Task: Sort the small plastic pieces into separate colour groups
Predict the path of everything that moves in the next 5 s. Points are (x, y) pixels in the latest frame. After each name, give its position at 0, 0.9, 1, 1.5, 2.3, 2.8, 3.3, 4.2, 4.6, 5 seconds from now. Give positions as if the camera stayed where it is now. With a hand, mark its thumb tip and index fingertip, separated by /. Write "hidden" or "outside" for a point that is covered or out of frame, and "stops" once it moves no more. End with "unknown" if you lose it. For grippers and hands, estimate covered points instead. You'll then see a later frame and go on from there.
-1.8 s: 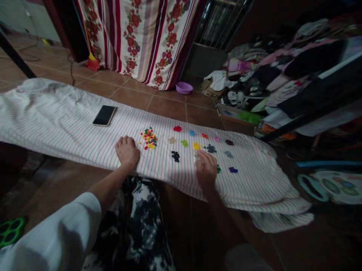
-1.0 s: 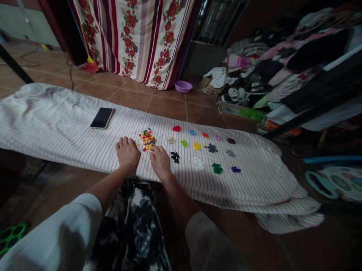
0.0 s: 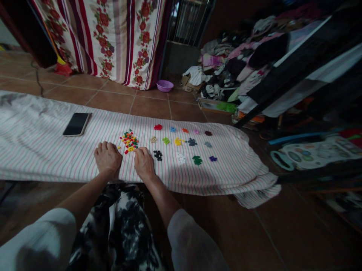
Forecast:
small yellow plastic piece: hidden (135, 151) (135, 149) (144, 143) (181, 140) (186, 142) hidden hidden hidden hidden
right hand: (137, 155)/(132, 152) (135, 153)/(132, 148) (136, 152)/(135, 146) (146, 145)/(144, 144) (184, 143)/(180, 141) (189, 146)/(185, 140) (187, 145)/(183, 137) (185, 140)/(182, 132) (187, 141)/(185, 132) (183, 140)/(177, 135)

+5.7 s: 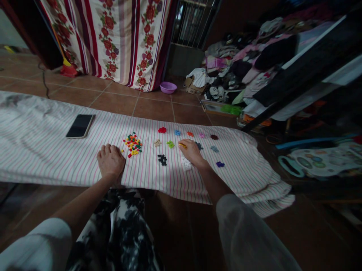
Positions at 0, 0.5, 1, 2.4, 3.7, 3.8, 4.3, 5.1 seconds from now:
small yellow plastic piece: hidden hidden hidden hidden (136, 148) (136, 149) (149, 147) (182, 141)
right hand: (180, 146)/(177, 145) (178, 146)/(177, 143) (179, 144)/(178, 141) (157, 144)/(153, 142) (137, 153)/(136, 153) (137, 153)/(136, 153) (151, 149)/(147, 148) (186, 143)/(180, 142)

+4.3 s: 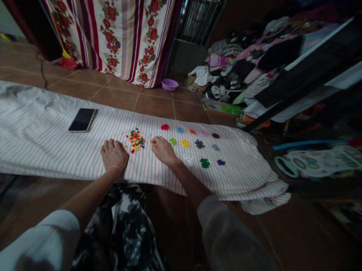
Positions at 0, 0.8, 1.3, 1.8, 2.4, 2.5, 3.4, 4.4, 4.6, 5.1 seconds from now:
small yellow plastic piece: (152, 143) (184, 139) hidden hidden hidden hidden hidden hidden hidden hidden
small yellow plastic piece: hidden hidden hidden hidden hidden hidden hidden (137, 146) (137, 144) (166, 140)
right hand: (154, 145)/(150, 144) (189, 141)/(182, 139) (184, 140)/(180, 140) (175, 142)/(172, 138) (170, 142)/(167, 142) (170, 141)/(167, 142) (169, 138)/(165, 136) (138, 150)/(135, 149) (139, 150)/(133, 147) (170, 144)/(164, 142)

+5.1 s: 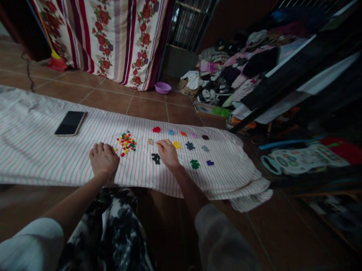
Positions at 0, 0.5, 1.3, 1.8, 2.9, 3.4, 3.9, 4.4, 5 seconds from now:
small yellow plastic piece: (157, 143) (180, 142) hidden hidden hidden hidden hidden hidden hidden
small yellow plastic piece: hidden hidden hidden hidden hidden (128, 153) (133, 151) (177, 140) (174, 143)
left hand: (112, 149)/(110, 149) (111, 150)/(110, 148) (111, 149)/(109, 147) (112, 150)/(110, 148) (111, 150)/(109, 147) (111, 152)/(111, 148) (117, 164)/(111, 154) stops
right hand: (161, 146)/(155, 144) (182, 145)/(177, 141) (176, 150)/(177, 140) (178, 148)/(176, 141) (128, 156)/(123, 151) (127, 155)/(126, 155) (136, 154)/(133, 151) (179, 140)/(173, 138) (175, 140)/(172, 143)

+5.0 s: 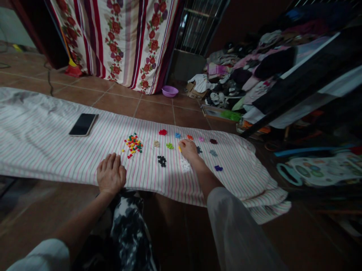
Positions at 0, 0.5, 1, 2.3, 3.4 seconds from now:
left hand: (122, 167)/(121, 155) (122, 167)/(121, 156) (123, 166)/(122, 156) (122, 167)/(121, 157) (115, 151)/(113, 149)
right hand: (181, 143)/(179, 146) (180, 141)/(178, 142) (148, 143)/(144, 141) (142, 145)/(141, 142) (142, 143)/(140, 140)

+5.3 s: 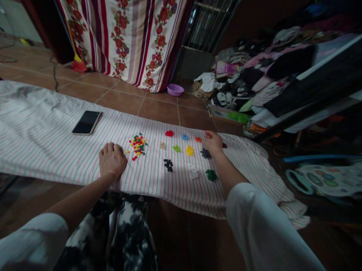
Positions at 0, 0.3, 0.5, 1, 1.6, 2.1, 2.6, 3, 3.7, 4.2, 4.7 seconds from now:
small orange plastic piece: hidden hidden hidden hidden (141, 140) (153, 135) (203, 138) (202, 139) hidden hidden hidden
right hand: (207, 137)/(203, 133) (194, 133)/(191, 130) (174, 134)/(169, 131) (146, 144)/(142, 145) (143, 143)/(142, 143) (154, 137)/(151, 137) (203, 140)/(201, 139) (205, 140)/(202, 139) (176, 135)/(171, 133) (147, 139)/(142, 138) (143, 138)/(139, 138)

